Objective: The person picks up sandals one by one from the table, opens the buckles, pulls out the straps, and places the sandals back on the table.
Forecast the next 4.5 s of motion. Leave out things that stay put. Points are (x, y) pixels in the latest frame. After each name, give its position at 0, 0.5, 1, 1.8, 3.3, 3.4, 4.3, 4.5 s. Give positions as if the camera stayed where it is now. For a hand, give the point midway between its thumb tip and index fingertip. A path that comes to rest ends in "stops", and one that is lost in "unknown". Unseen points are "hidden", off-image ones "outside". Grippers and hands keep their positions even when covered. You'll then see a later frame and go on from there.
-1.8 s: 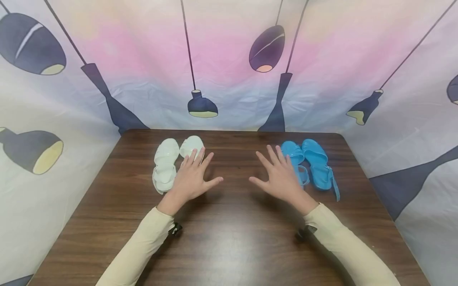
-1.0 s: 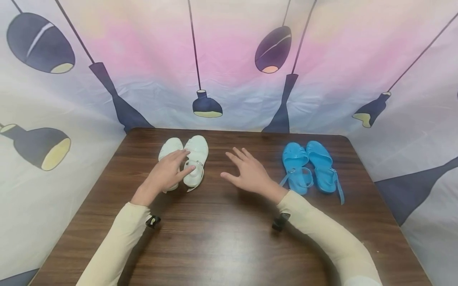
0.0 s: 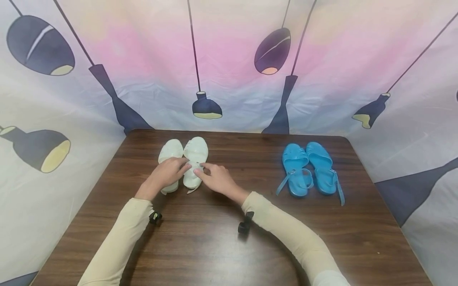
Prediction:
white sandal: (195, 162) (194, 163) (194, 163) (200, 165) (245, 184) stops
left hand: (183, 163) (182, 163) (185, 162) (190, 159) (235, 181) (235, 183) (236, 190) (238, 188)
right hand: (191, 167) (191, 169) (191, 170) (200, 165) (247, 190) (247, 192) (248, 198) (250, 197)

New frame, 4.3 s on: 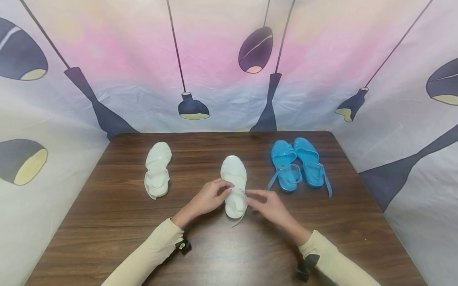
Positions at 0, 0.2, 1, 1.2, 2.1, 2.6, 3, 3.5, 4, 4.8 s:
left hand: (226, 189) (229, 188) (239, 196) stops

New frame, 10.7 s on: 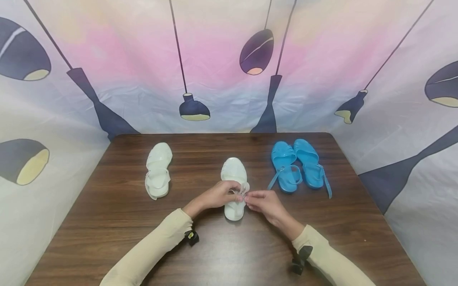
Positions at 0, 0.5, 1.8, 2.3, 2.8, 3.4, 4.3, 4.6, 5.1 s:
left hand: (238, 197) (238, 198) (237, 200) (238, 199) (238, 199) (238, 198) (230, 190) (231, 192) (232, 195)
right hand: (239, 198) (240, 197) (239, 192) (244, 189) (252, 197) (253, 202) (234, 194) stops

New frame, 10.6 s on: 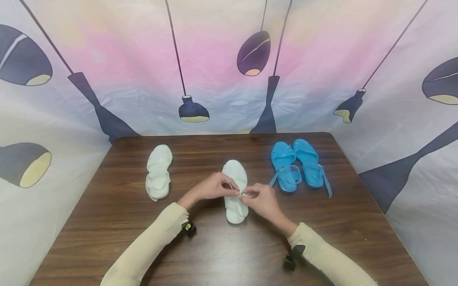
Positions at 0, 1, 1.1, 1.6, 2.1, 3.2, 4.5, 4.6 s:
left hand: (233, 195) (226, 192) (227, 192) (229, 195) (225, 193) (223, 176) (222, 191) (223, 195)

